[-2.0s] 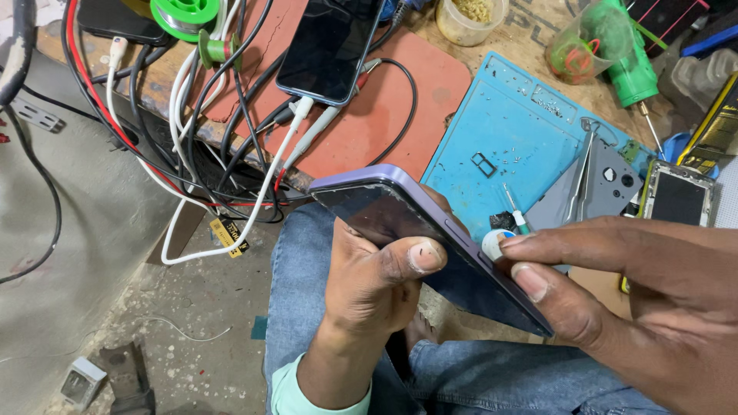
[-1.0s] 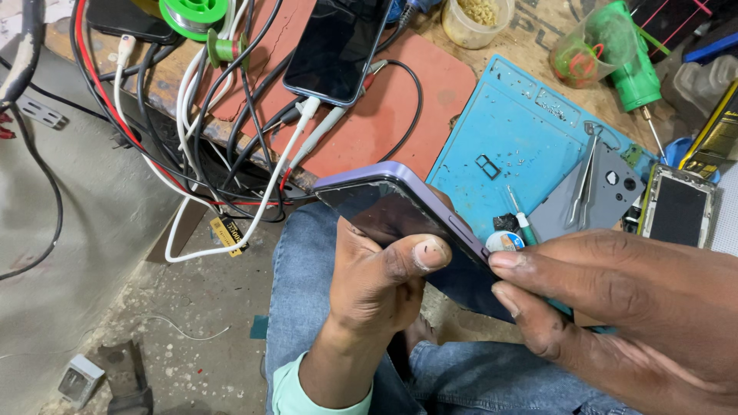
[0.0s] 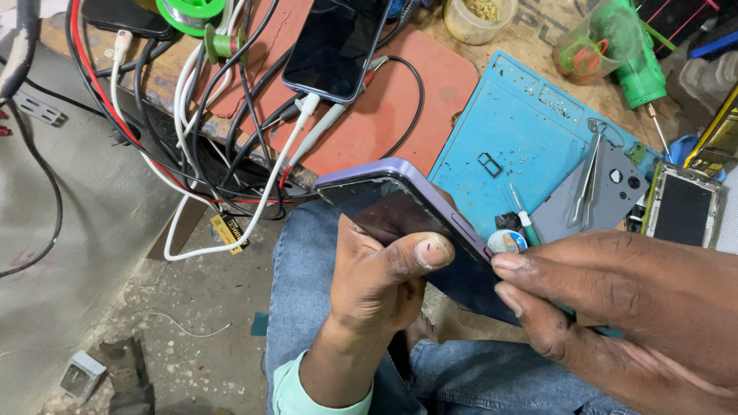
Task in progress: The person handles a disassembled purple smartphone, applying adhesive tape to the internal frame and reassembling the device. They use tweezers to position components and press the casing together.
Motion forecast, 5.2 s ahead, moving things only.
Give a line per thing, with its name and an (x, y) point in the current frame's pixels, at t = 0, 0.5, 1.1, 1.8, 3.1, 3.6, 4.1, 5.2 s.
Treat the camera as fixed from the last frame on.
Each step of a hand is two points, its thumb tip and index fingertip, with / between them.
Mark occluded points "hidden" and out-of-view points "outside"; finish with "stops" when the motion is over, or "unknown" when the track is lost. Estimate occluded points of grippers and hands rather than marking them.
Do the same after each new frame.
purple smartphone: (438, 242) (443, 245) (460, 262) (465, 274) (465, 271) (463, 273) (461, 274) (457, 265)
left hand: (439, 247)/(439, 214) (442, 255)/(443, 231) (466, 299)/(454, 258) (476, 311)/(464, 270) (473, 306)/(464, 270) (472, 309)/(465, 267) (471, 308)/(463, 270) (462, 300)/(451, 267)
right hand: (519, 312)/(507, 253) (544, 268)/(512, 216) (547, 296)/(458, 285) (528, 295)/(432, 268) (546, 303)/(451, 277) (543, 294)/(478, 282) (541, 296)/(483, 283) (547, 285)/(465, 288)

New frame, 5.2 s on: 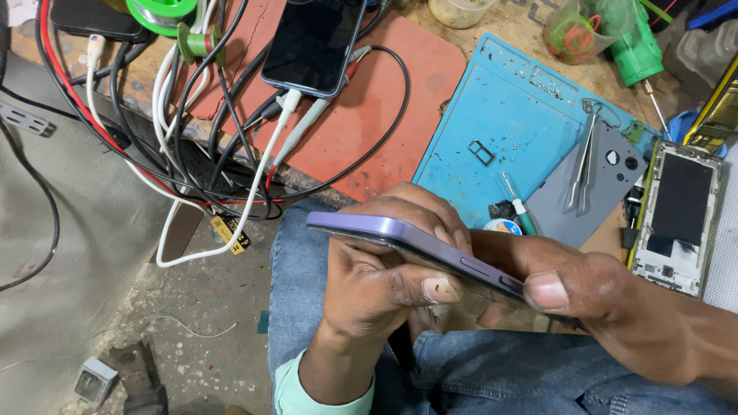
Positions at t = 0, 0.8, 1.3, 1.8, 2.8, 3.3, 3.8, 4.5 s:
left hand: (448, 295)/(436, 261) (455, 299)/(447, 265) (459, 307)/(451, 268) (455, 305)/(452, 260) (458, 297)/(451, 262) (460, 298)/(452, 263) (461, 296)/(458, 262) (457, 294)/(451, 261)
right hand: (535, 276)/(457, 281) (531, 289)/(471, 271) (532, 284)/(472, 278) (535, 289)/(469, 282) (529, 283)/(478, 268) (529, 287)/(476, 276) (536, 282)/(486, 268) (539, 280)/(476, 268)

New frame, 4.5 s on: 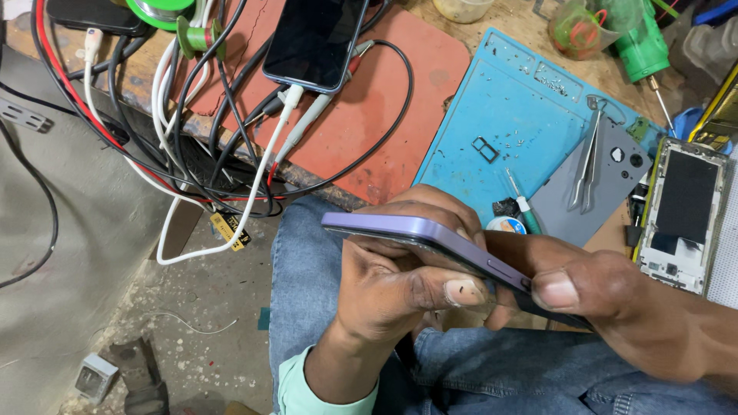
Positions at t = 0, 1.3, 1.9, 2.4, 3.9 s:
purple smartphone: (460, 257) (454, 255) (460, 258) (459, 256) (422, 191)
left hand: (462, 294)/(456, 262) (452, 285)/(449, 252) (467, 293)/(461, 261) (463, 294)/(459, 260) (383, 196)/(377, 115)
right hand: (543, 281)/(479, 269) (537, 277)/(473, 274) (546, 285)/(489, 271) (550, 297)/(464, 284) (487, 257)/(487, 206)

